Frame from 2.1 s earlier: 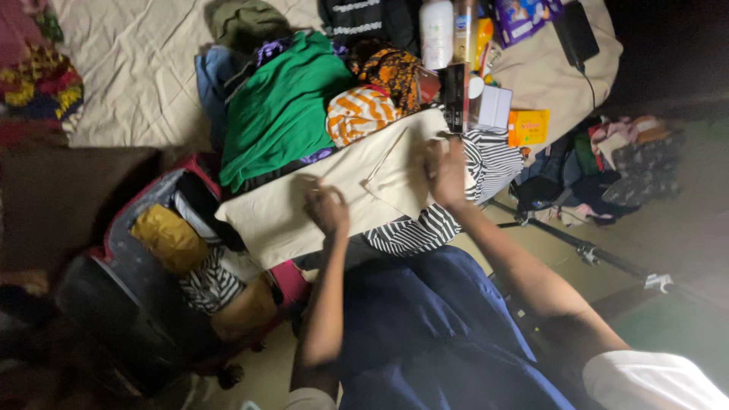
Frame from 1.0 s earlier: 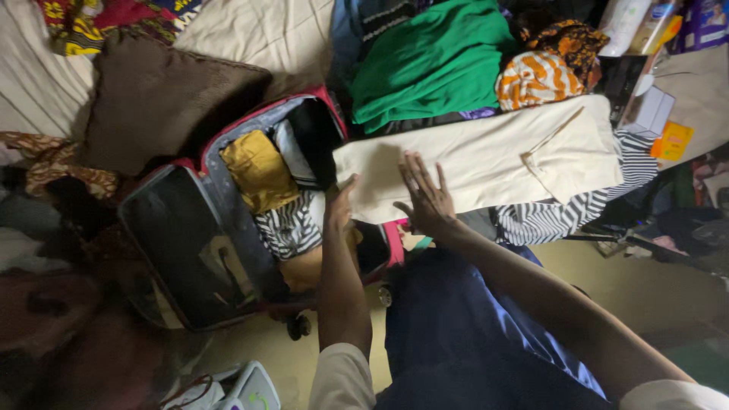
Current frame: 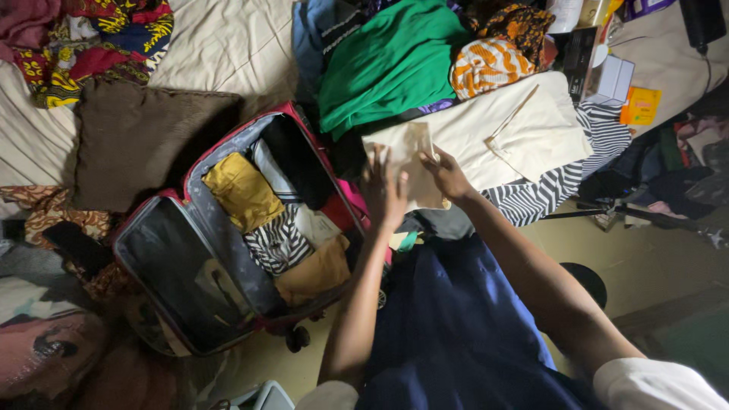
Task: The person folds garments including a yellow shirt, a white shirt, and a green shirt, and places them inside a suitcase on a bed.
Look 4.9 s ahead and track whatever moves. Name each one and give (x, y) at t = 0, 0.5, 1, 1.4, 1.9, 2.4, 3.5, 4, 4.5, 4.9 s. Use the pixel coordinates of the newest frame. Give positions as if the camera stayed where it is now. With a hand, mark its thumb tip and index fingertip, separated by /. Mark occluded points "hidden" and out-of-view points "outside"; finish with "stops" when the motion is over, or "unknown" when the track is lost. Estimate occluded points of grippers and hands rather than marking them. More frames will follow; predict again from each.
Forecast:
white shirt with red lettering: (478, 142) (479, 144) (480, 141) (483, 145) (515, 137) (531, 120) (527, 124) (495, 134) stops
left hand: (406, 175)/(390, 152) (397, 164)/(363, 144) (389, 163)/(362, 162) (386, 165)/(378, 166) (449, 149)/(440, 155) (493, 144)/(478, 124) (477, 138)/(463, 134) (495, 140)/(478, 126) (479, 135)/(455, 131) (490, 134)/(471, 132)
right hand: (424, 159)/(419, 146) (424, 168)/(438, 150) (405, 186)/(427, 145) (411, 175)/(432, 141) (475, 150)/(452, 137) (529, 112)/(502, 115) (491, 144)/(508, 112) (547, 125)/(515, 129) (537, 132)/(536, 116) (541, 138)/(558, 111)

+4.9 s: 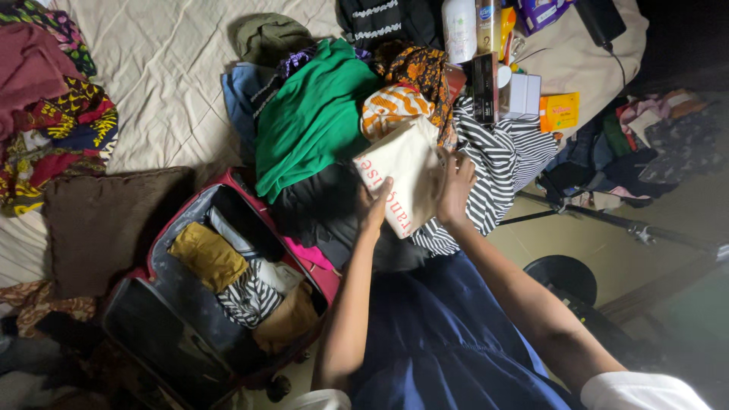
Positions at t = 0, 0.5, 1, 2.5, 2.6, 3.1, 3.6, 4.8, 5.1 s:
white shirt with red lettering: (403, 177) (378, 179) (281, 284) (196, 258) (197, 257) (196, 263) stops
green shirt: (312, 116) (312, 116) (312, 116) (312, 116) (312, 116) (312, 116) (312, 116) (352, 167) (355, 166)
left hand: (391, 181)/(379, 178) (374, 197)/(362, 179) (243, 304)/(235, 294) (175, 264)/(156, 257) (176, 264)/(158, 258) (205, 296)/(211, 286) (301, 216)/(296, 207) (358, 226)/(328, 195) (356, 230)/(339, 206)
right hand: (434, 178)/(444, 152) (397, 191)/(388, 181) (286, 280)/(286, 274) (178, 267)/(166, 253) (177, 267)/(164, 252) (234, 295)/(228, 280) (321, 234)/(313, 224) (385, 209)/(376, 197) (414, 207)/(427, 198)

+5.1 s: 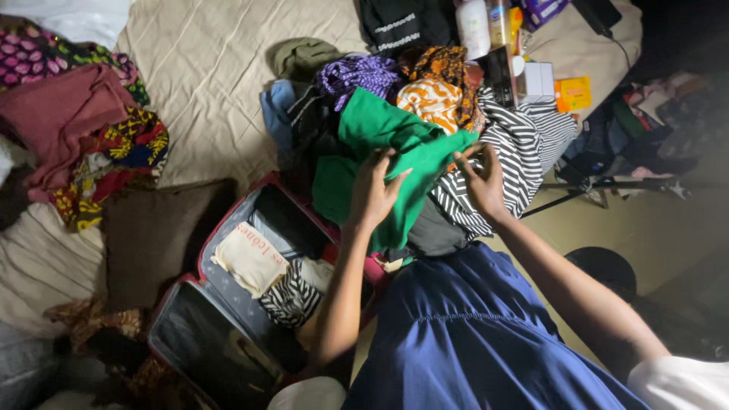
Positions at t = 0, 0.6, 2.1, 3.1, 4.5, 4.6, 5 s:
green shirt: (387, 159) (383, 161) (381, 162) (390, 169) (381, 182) (370, 158) (352, 79)
left hand: (409, 169)/(393, 150) (411, 219)/(398, 201) (394, 216)/(382, 208) (351, 171)/(340, 180) (274, 217)/(277, 215) (233, 194)/(239, 192) (159, 194)/(163, 192)
right hand: (455, 155)/(466, 148) (471, 173)/(456, 154) (461, 147)/(466, 146) (484, 158)/(494, 154) (473, 136)/(456, 108) (477, 91)/(470, 53) (517, 67)/(509, 43)

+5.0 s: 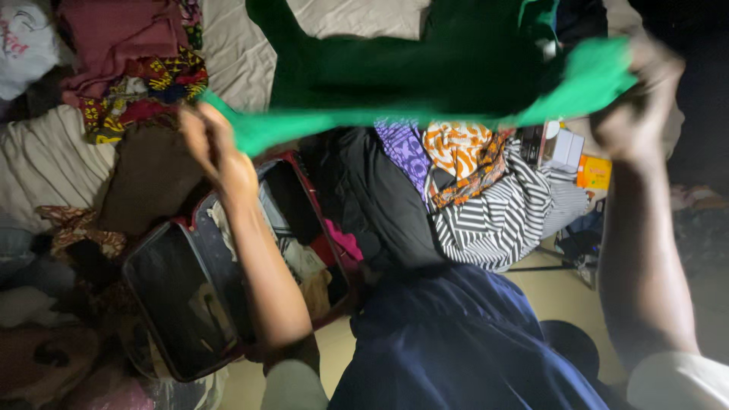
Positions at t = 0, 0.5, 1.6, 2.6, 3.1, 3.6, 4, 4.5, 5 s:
green shirt: (410, 80) (421, 173) (437, 149) (346, 142) (412, 146) (408, 151) (414, 149) (415, 147) (414, 138)
left hand: (218, 114)/(219, 115) (361, 246)/(355, 246) (430, 169)/(416, 159) (262, 130)/(261, 132) (390, 54)/(378, 29) (447, 228)/(443, 186) (465, 256)/(475, 211) (441, 202)/(444, 191) (435, 159)/(433, 149)
right hand: (580, 104)/(581, 78) (497, 239)/(491, 224) (527, 193)/(533, 189) (430, 183)/(422, 167) (491, 165)/(494, 164) (473, 208)/(473, 213) (499, 216)/(501, 208) (502, 191)/(501, 186) (493, 204)/(490, 209)

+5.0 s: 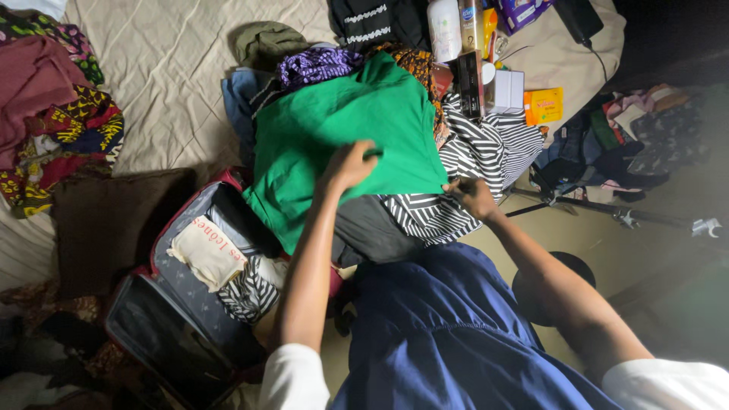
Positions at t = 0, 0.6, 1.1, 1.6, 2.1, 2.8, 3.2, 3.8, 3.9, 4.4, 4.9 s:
green shirt: (347, 142) (336, 157) (337, 155) (338, 147) (342, 142) (352, 160) (355, 163) (350, 157) (348, 156) (342, 147) (346, 148)
left hand: (374, 162)/(370, 149) (340, 215)/(321, 197) (268, 230)/(263, 224) (261, 196)/(239, 194) (272, 194)/(277, 201) (267, 250)/(274, 242) (259, 254)/(261, 252) (389, 154)/(366, 141) (385, 155)/(369, 144) (379, 182)/(370, 164) (365, 171)/(364, 161)
right hand: (448, 189)/(446, 193) (394, 191)/(394, 163) (348, 190)/(352, 180) (353, 175)/(355, 148) (416, 176)/(431, 186) (456, 172)/(448, 164) (459, 171)/(462, 167) (410, 131)/(406, 105) (408, 129)/(407, 118) (439, 180)/(433, 159) (414, 171)/(416, 144)

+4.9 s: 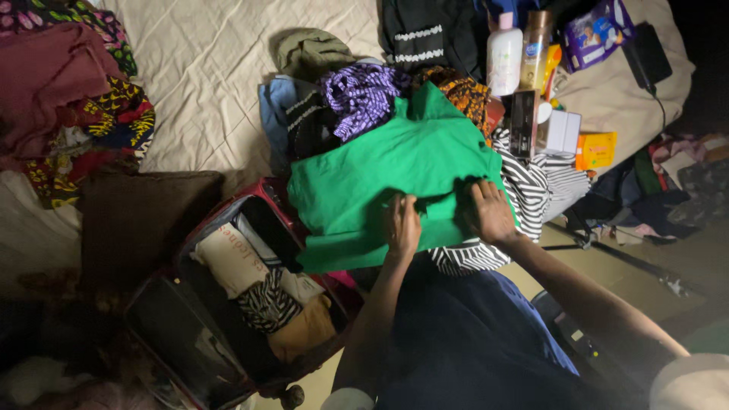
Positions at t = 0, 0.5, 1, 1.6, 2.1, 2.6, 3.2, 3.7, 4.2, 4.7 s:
green shirt: (396, 182) (388, 187) (401, 200) (407, 209) (409, 202) (409, 203) (399, 207) (404, 213) (408, 211) (405, 200)
left hand: (414, 208)/(415, 199) (379, 145)/(367, 126) (327, 183)/(318, 168) (327, 240)/(325, 226) (475, 224)/(472, 186) (468, 213)/(468, 198) (458, 221)/(455, 204) (312, 227)/(291, 227) (353, 228)/(340, 217) (446, 217)/(448, 206)
right hand: (466, 213)/(471, 186) (406, 132)/(385, 114) (420, 127)/(411, 109) (457, 231)/(456, 200) (484, 131)/(492, 139) (502, 142)/(496, 144) (485, 137)/(501, 128) (368, 258)/(354, 231) (409, 239)/(407, 215) (492, 209)/(486, 192)

